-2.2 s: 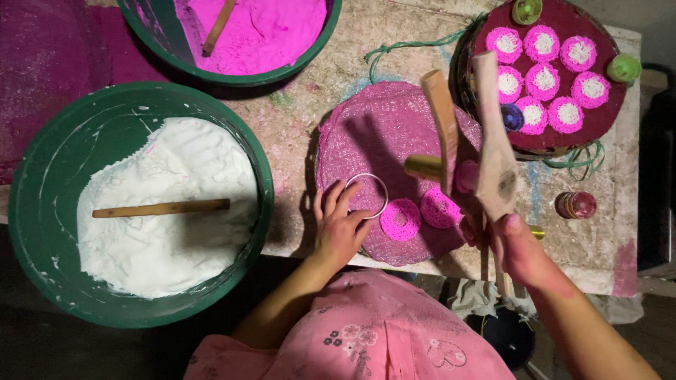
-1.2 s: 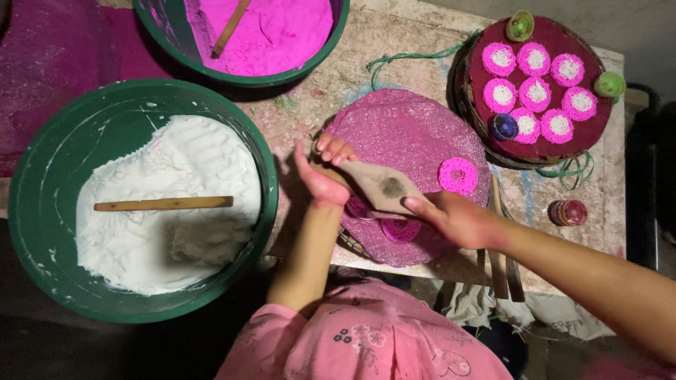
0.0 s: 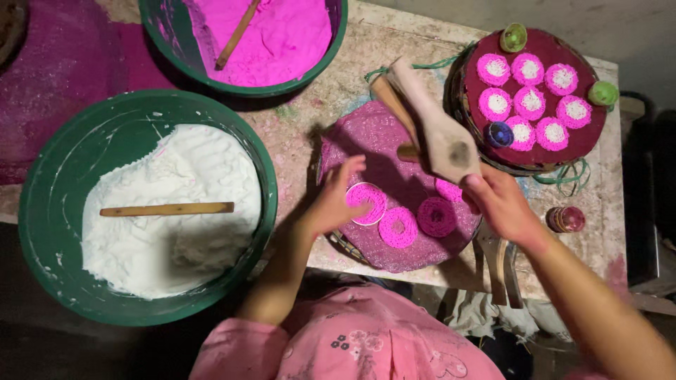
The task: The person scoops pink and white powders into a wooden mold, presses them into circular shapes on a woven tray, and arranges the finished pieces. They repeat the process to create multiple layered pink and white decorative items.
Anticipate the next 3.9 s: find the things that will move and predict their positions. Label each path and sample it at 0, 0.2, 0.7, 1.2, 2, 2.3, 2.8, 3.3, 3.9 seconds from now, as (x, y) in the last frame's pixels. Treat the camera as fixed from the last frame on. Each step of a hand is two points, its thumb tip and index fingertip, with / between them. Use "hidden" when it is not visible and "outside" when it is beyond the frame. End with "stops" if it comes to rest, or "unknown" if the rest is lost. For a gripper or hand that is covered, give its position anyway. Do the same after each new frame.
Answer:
wooden dough press with brass nozzle: (441, 146) (469, 158) (501, 169) (383, 272) (182, 213) (139, 106) outside outside outside
white ring mold: (364, 204) (366, 204) (368, 180) (359, 156) stops
pink-stained wooden spatula: (238, 35) (238, 35) (238, 35) (238, 35) (238, 35) (238, 35) outside (244, 1) (246, 30)
left hand: (372, 205)/(360, 158) (371, 229)/(368, 172) (373, 208)/(363, 151) (414, 295)/(414, 289) (152, 255)/(161, 261) (159, 146)/(174, 155) outside outside outside
right hand: (468, 175)/(457, 184) (498, 194)/(469, 205) (527, 212)/(481, 210) (436, 304)/(458, 256) (333, 154)/(315, 142) outside (231, 1)/outside outside (266, 35)/(245, 25)

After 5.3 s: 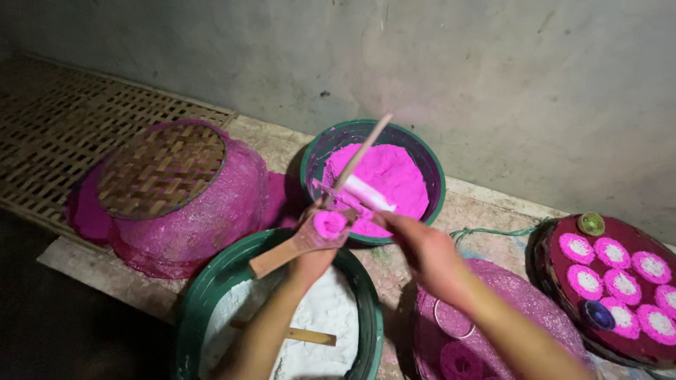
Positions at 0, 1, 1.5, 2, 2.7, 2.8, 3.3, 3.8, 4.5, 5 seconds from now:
wooden dough press with brass nozzle: (330, 216) (318, 198) (424, 361) outside outside outside outside outside outside outside
white ring mold: (454, 317) (454, 317) (454, 317) (454, 317) (454, 317) (454, 317) (454, 317) (454, 317) outside outside
round woven tray with pink mesh: (496, 329) (496, 329) (496, 329) (496, 329) (482, 358) (481, 359) (493, 372) (494, 349) (506, 349) (506, 349)
pink-stained wooden spatula: (354, 209) (384, 218) stops
left hand: (347, 229)/(328, 203) (325, 222)/(327, 225) outside/(419, 345) outside (416, 342)/(412, 324) (425, 373)/(410, 350) outside/(428, 372) outside/(418, 352) outside/(479, 353) (465, 329)/(504, 315)
right hand: (392, 236)/(378, 211) (390, 186)/(389, 155) outside outside outside outside outside outside outside outside

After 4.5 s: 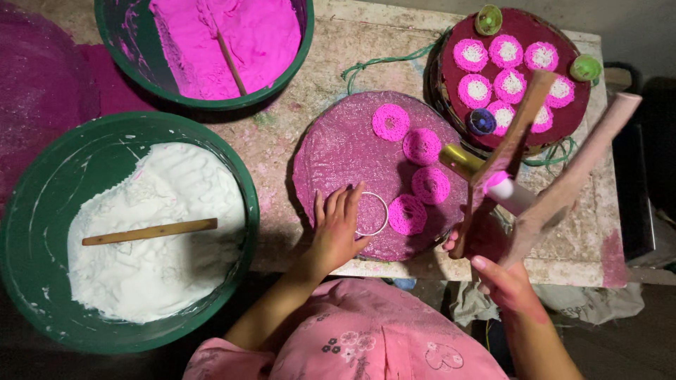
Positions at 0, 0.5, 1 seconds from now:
wooden dough press with brass nozzle: (512, 193) (411, 222) (394, 204)
left hand: (370, 241)/(358, 184) (314, 164)/(352, 137) (309, 151)/(321, 143)
right hand: (477, 263)/(461, 225) (459, 237)/(427, 266) (436, 212)/(433, 249)

